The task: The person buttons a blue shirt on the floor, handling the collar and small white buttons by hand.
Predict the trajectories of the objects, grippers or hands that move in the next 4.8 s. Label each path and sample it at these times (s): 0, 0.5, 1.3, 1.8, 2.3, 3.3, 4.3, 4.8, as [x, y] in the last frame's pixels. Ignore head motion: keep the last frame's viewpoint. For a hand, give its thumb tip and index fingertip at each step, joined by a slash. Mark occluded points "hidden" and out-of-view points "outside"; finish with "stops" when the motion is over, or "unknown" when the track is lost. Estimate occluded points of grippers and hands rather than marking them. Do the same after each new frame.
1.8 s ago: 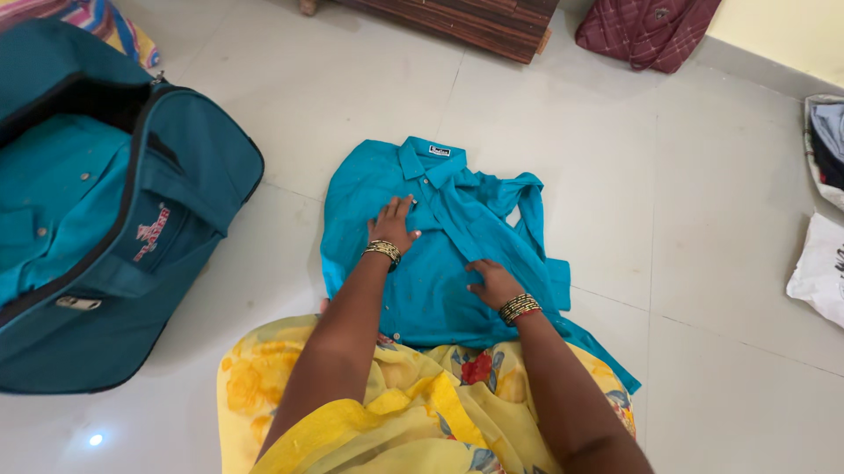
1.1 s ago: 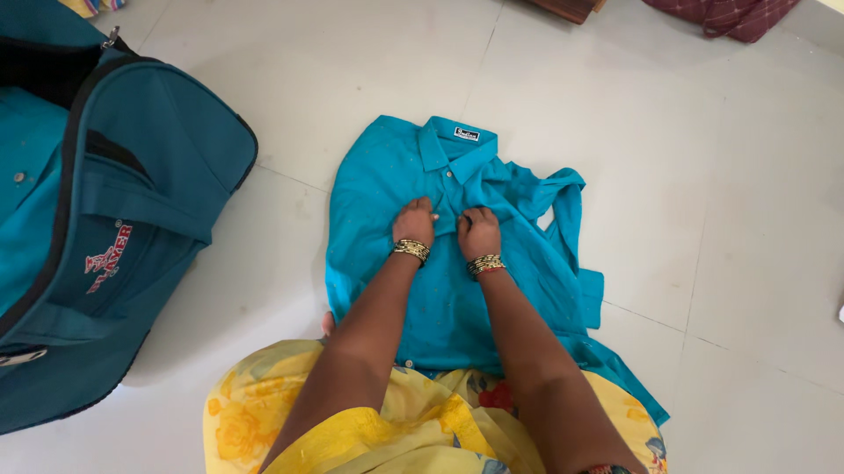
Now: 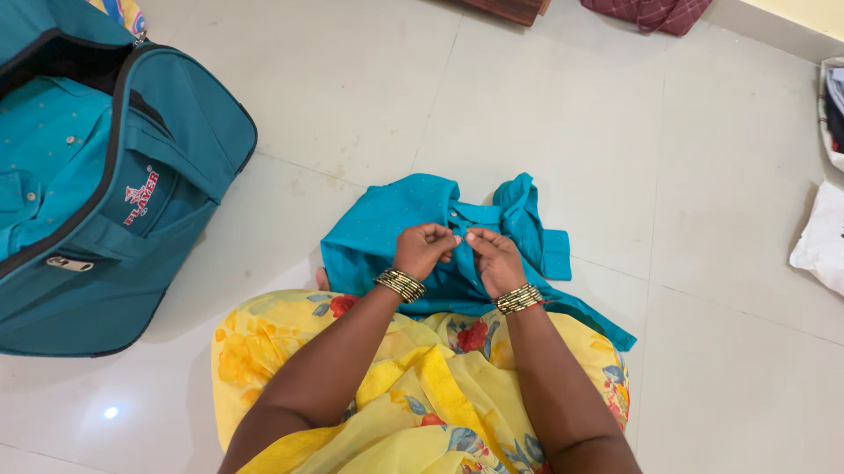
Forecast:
left hand: [457, 238]/[453, 238] [458, 233]/[453, 232] [455, 236]/[456, 229] [455, 239]/[458, 232] [452, 236]/[453, 230] [453, 229]/[447, 228] [449, 228]/[435, 212] [454, 224]/[450, 211]

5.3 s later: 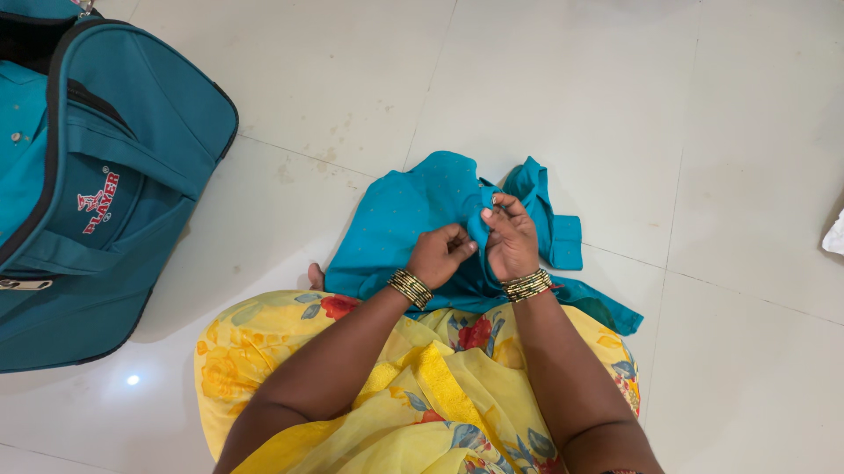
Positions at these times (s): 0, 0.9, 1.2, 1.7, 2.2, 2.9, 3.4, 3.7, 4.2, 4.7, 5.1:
turquoise blue button-up shirt: [462, 230] [451, 247] [457, 247] [455, 249] [457, 248] [455, 250] [454, 249] [458, 246] [458, 244] [465, 243] [451, 236]
left hand: [478, 248]/[468, 245] [451, 211]/[438, 227] [456, 223]/[455, 225] [456, 223]/[455, 224] [458, 226]/[456, 227] [455, 221]/[457, 226] [451, 219]/[451, 228] [454, 220]/[452, 228] [459, 219]/[455, 227] [468, 233]/[455, 234] [444, 203]/[443, 213]
right hand: [488, 212]/[495, 198] [456, 238]/[473, 208] [470, 228]/[487, 201] [469, 227]/[487, 203] [468, 230]/[484, 205] [465, 230]/[482, 202] [461, 231]/[478, 204] [467, 229]/[483, 201] [464, 230]/[482, 200] [482, 217]/[498, 193] [448, 243]/[463, 211]

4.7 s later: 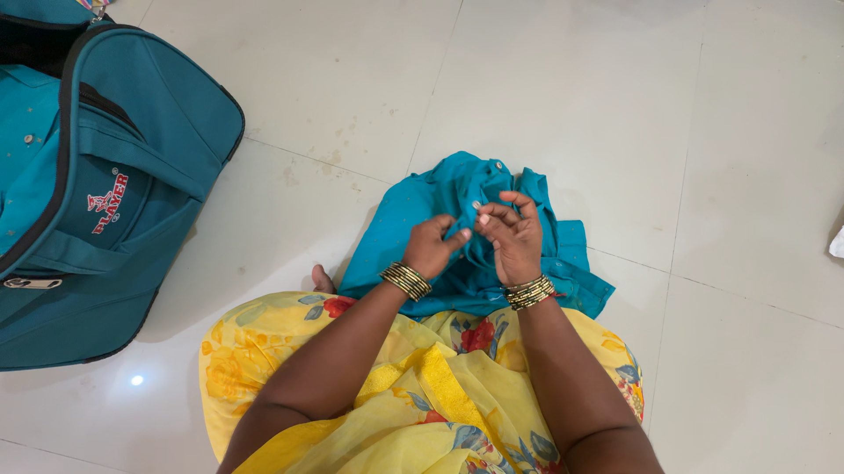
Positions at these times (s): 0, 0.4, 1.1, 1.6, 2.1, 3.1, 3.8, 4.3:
left hand: [472, 235]/[459, 236] [448, 206]/[447, 216] [458, 232]/[451, 200] [460, 231]/[453, 202] [460, 228]/[453, 204] [472, 227]/[457, 231] [459, 224]/[453, 235] [466, 226]/[459, 230]
right hand: [486, 220]/[502, 195] [452, 245]/[467, 214] [475, 230]/[490, 203] [477, 228]/[492, 203] [474, 231]/[489, 203] [470, 232]/[497, 207] [474, 233]/[495, 196] [476, 228]/[503, 195]

